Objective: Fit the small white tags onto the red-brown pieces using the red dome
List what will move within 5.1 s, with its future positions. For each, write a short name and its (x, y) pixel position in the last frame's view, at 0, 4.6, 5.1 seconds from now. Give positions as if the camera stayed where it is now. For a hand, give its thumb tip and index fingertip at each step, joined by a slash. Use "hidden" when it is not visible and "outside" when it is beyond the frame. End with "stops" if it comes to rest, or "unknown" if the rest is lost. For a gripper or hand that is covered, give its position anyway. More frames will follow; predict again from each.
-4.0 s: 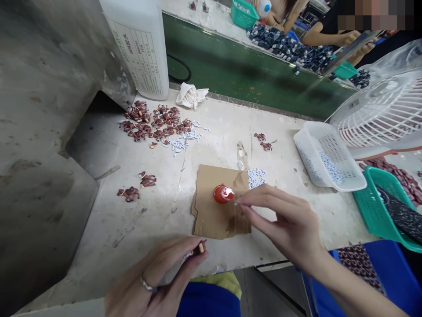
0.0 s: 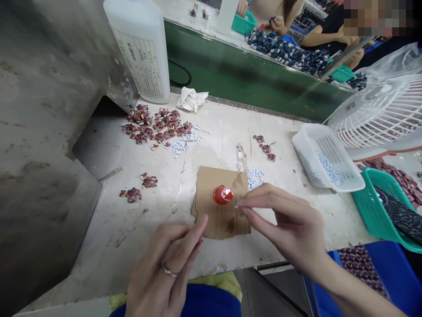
red-brown plastic piece: hidden (185, 242) (200, 242)
left hand: (187, 244)/(205, 221) (184, 245)/(188, 236) unknown
right hand: (244, 211)/(238, 210) (242, 197)/(236, 197) (246, 204)/(239, 204)

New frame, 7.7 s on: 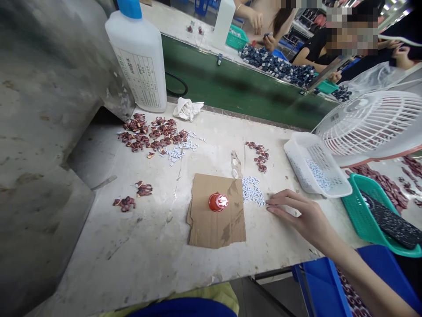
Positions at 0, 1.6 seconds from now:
small white tag: (267, 206) (229, 201)
right hand: (271, 209)/(267, 205) (239, 207)/(230, 204)

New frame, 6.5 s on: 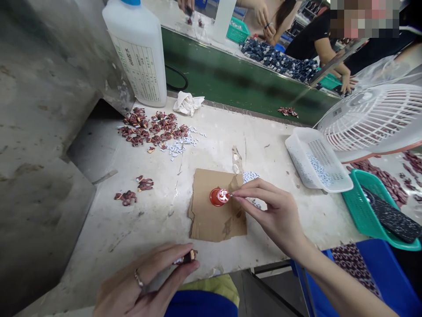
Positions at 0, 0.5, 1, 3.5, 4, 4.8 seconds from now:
red-brown plastic piece: (189, 257) (200, 249) (211, 249) (253, 141) stops
small white tag: (230, 195) (232, 198) (221, 243) hidden hidden hidden
small white tag: hidden hidden hidden (261, 210) (260, 210) (231, 195)
left hand: (189, 259)/(189, 251) (200, 249)/(201, 240) (205, 254)/(211, 247) unknown
right hand: (239, 198)/(233, 197) (241, 202)/(235, 202) (231, 247)/(221, 249) (270, 217)/(264, 214) (267, 212)/(260, 213) (238, 197)/(233, 196)

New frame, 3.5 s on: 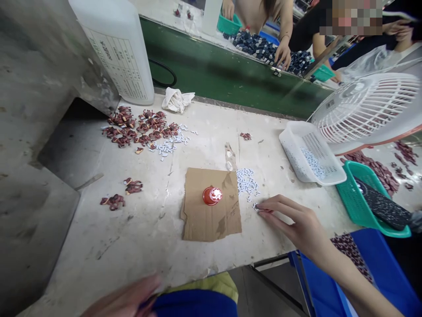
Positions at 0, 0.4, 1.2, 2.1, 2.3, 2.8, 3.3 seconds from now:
red-brown plastic piece: hidden hidden (188, 256) (202, 245) (203, 244) stops
small white tag: (255, 207) (254, 207) (223, 194) (210, 242) (210, 242) hidden hidden
right hand: (264, 213)/(258, 211) (260, 209)/(254, 210) (230, 195)/(225, 195) (221, 247)/(208, 241) (221, 246)/(208, 242) stops

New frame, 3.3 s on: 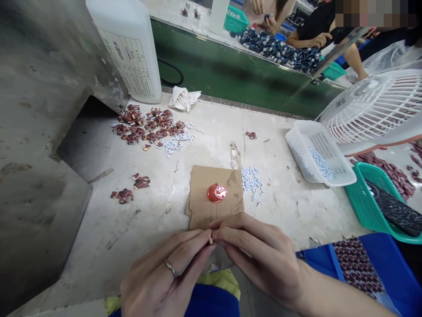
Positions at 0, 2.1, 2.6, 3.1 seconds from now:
red-brown plastic piece: (211, 239) (254, 142) stops
small white tag: hidden (264, 204) (241, 199) (225, 191)
right hand: (227, 244)/(212, 240) (272, 209)/(266, 206) (247, 200)/(245, 199) (236, 196)/(225, 193)

